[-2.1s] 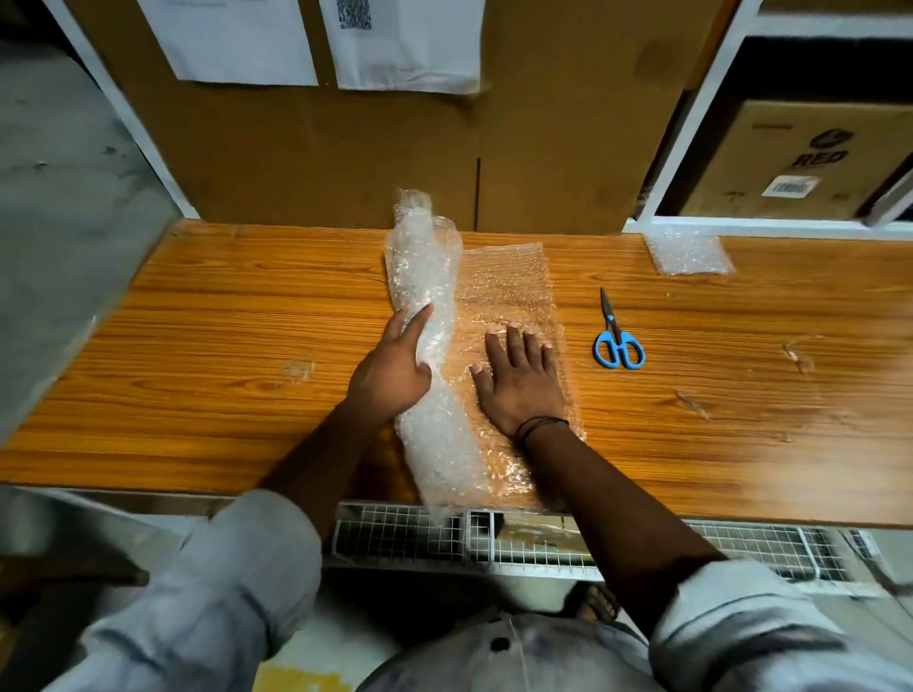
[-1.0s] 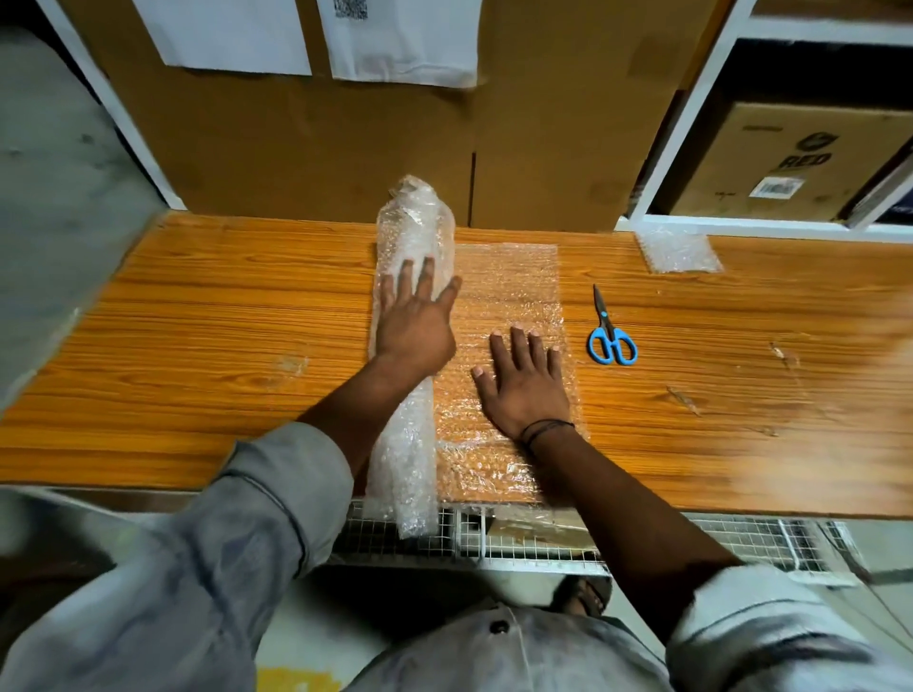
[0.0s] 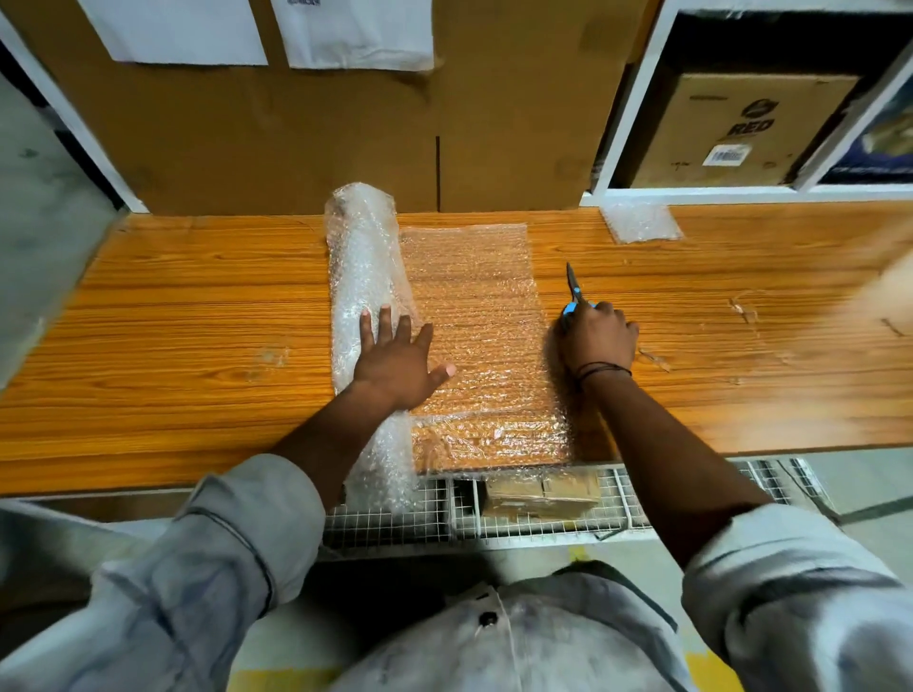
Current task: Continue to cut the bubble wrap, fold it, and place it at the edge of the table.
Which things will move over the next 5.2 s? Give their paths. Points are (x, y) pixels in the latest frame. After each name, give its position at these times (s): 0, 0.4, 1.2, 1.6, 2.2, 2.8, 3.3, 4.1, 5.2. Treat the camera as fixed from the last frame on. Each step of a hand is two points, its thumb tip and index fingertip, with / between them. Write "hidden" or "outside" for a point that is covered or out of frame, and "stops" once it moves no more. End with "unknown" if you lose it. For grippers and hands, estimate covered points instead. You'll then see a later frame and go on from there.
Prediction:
blue-handled scissors: (576, 300) (570, 313) (541, 524) (563, 585) (563, 606) (543, 580) (544, 569) (529, 540) (524, 468)
left hand: (453, 362)/(427, 319) (474, 372)/(451, 329) (451, 470)/(461, 413) (449, 489)/(471, 435) (491, 489)/(500, 441) (491, 493)/(489, 450) (492, 495)/(490, 453) (477, 506)/(487, 464) (474, 498)/(492, 472)
right hand: (580, 319)/(585, 313) (569, 323)/(585, 316) (525, 545)/(523, 533) (543, 580)/(536, 593) (541, 603)/(534, 599) (527, 581)/(531, 583) (525, 563)/(527, 569) (511, 534)/(518, 555) (509, 462)/(515, 498)

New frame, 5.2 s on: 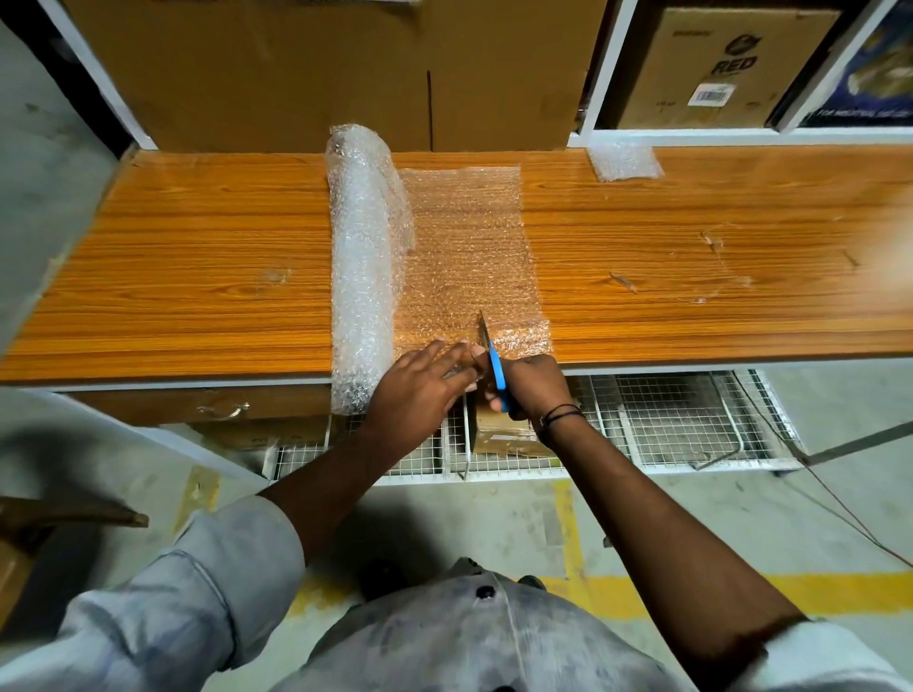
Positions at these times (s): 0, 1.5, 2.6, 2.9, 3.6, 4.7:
blue-handled scissors: (494, 357) (490, 323) (481, 287) (484, 282) (483, 255) (486, 244)
left hand: (453, 391)/(469, 369) (463, 294)/(461, 284) (449, 296)/(459, 279) (450, 295)/(455, 280) (460, 291)/(462, 279) (444, 250)/(445, 240)
right hand: (481, 354)/(488, 387) (470, 323)/(486, 344) (461, 274)/(473, 314) (461, 266)/(475, 305) (454, 242)/(477, 277) (452, 235)/(481, 265)

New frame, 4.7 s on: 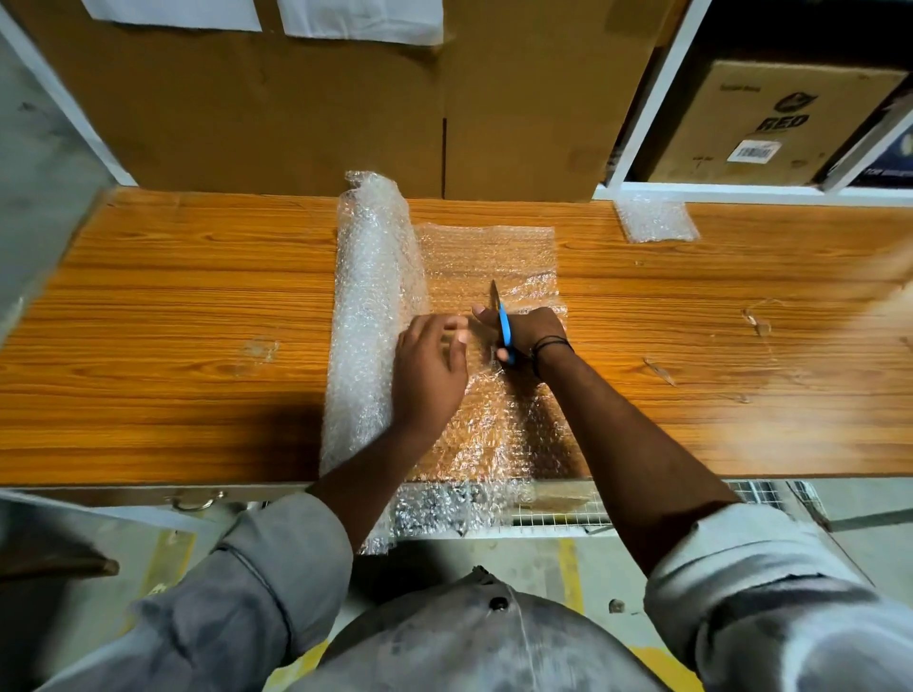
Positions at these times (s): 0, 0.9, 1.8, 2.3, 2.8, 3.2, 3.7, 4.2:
blue-handled scissors: (504, 320) (504, 311) (500, 281) (494, 263) (497, 252) (501, 245) (532, 253) (589, 286)
left hand: (457, 336)/(458, 324) (465, 282)/(464, 281) (458, 289)/(461, 277) (466, 280)/(462, 272) (466, 284)/(464, 279) (466, 287)/(464, 280) (469, 285)/(466, 282) (532, 320)/(531, 294)
right hand: (466, 312)/(496, 339) (473, 301)/(489, 339) (472, 275)/(491, 313) (465, 250)/(487, 289) (473, 245)/(495, 275) (481, 253)/(498, 270) (523, 264)/(543, 267) (591, 300)/(603, 297)

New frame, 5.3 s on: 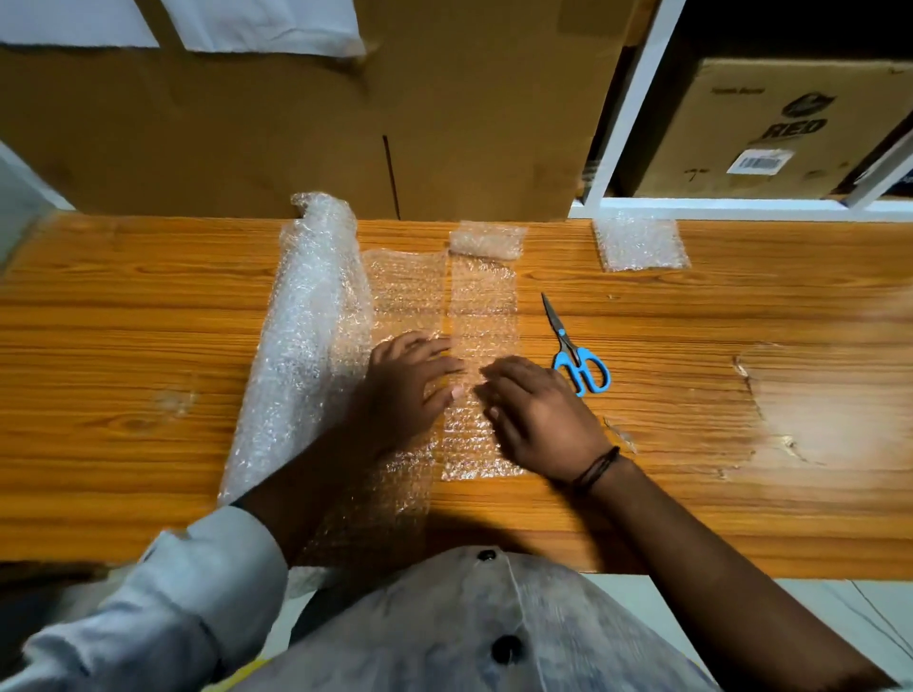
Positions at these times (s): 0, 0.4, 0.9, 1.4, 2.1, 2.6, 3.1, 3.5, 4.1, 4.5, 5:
cut strip of bubble wrap: (482, 357) (482, 357) (476, 322) (480, 322) (482, 319) (487, 318) (488, 307) (487, 309) (485, 309) (483, 318) (491, 324)
left hand: (455, 388)/(462, 362) (457, 389)/(464, 361) (435, 356)/(444, 377) (451, 378)/(439, 380) (461, 377)/(461, 373) (463, 379)/(446, 314) (458, 360)/(435, 297) (455, 363)/(451, 313) (467, 368)/(461, 356) (463, 361)/(461, 353) (466, 358)/(455, 315)
right hand: (497, 410)/(484, 386) (510, 450)/(502, 444) (500, 322)/(496, 324) (492, 382)/(490, 365) (499, 393)/(501, 361) (505, 337)/(513, 335) (502, 293)/(513, 282) (485, 353)/(487, 328) (481, 377)/(492, 324) (502, 369)/(500, 347) (510, 334)/(514, 332)

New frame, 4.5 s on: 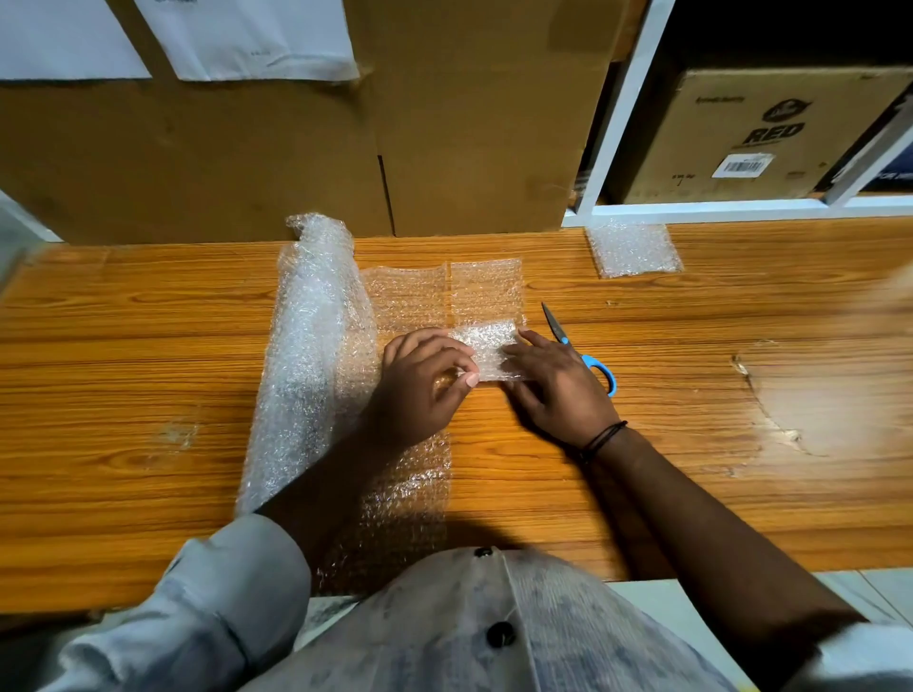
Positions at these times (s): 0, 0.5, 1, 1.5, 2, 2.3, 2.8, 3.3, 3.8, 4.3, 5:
cut strip of bubble wrap: (486, 331) (495, 336) (492, 309) (495, 308) (499, 306) (491, 311) (494, 305) (487, 302) (527, 295) (636, 253) (622, 248)
left hand: (472, 375)/(469, 367) (473, 372)/(460, 329) (475, 341)/(447, 288) (460, 343)/(458, 311) (474, 341)/(475, 336) (483, 327)/(476, 301) (464, 293)/(446, 266) (462, 289)/(450, 259) (495, 287)/(499, 274) (621, 246)/(628, 233) (625, 246)/(617, 220)
right hand: (510, 381)/(506, 359) (517, 346)/(521, 344) (501, 278)/(518, 295) (496, 355)/(498, 328) (495, 362)/(498, 332) (513, 325)/(511, 316) (483, 340)/(491, 319) (497, 307)/(518, 290) (558, 293)/(571, 257) (678, 246)/(675, 238) (647, 249)/(641, 227)

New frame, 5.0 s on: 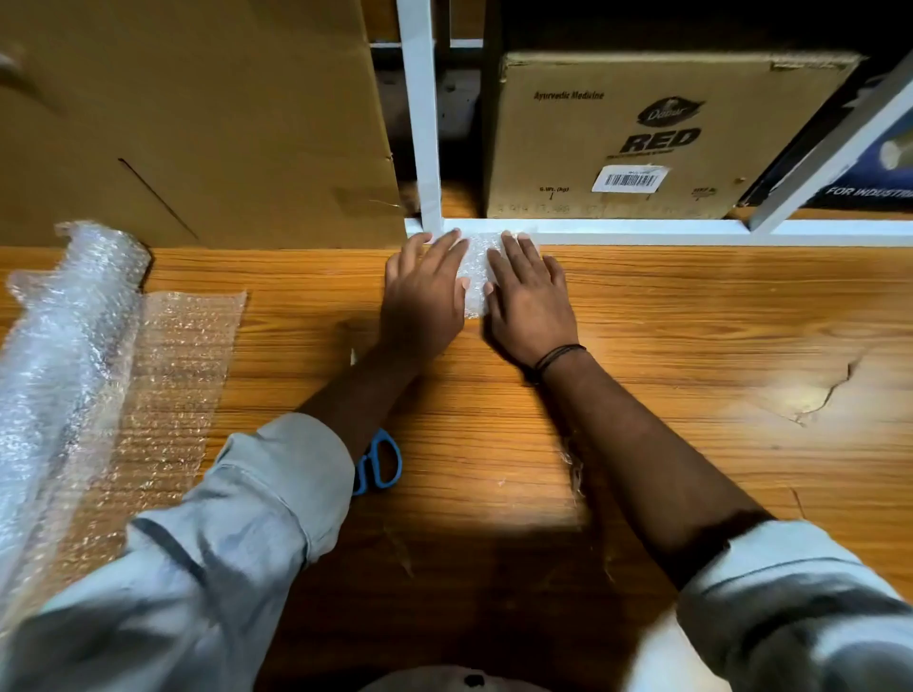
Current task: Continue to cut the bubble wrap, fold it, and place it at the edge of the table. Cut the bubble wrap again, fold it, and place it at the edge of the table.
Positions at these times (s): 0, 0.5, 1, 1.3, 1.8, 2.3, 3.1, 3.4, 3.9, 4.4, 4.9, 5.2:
bubble wrap roll: (43, 407) (43, 407) (43, 407) (43, 407) (43, 407) (30, 480) outside outside outside outside outside outside
left hand: (460, 281)/(459, 245) (455, 302)/(455, 263) (447, 279)/(436, 229) (413, 344)/(401, 298) (206, 449)/(212, 397) (65, 538)/(58, 492) outside outside outside (13, 490)/(18, 432) (23, 451)/(34, 403) (29, 546)/(27, 470)
right hand: (492, 286)/(496, 253) (487, 297)/(499, 254) (490, 301)/(521, 249) (440, 371)/(455, 318) (256, 456)/(274, 400) (112, 522)/(161, 483) (71, 513)/(108, 454) (68, 531)/(134, 457) (63, 530)/(135, 452) (74, 528)/(145, 451) (86, 502)/(159, 433) (74, 552)/(154, 469)

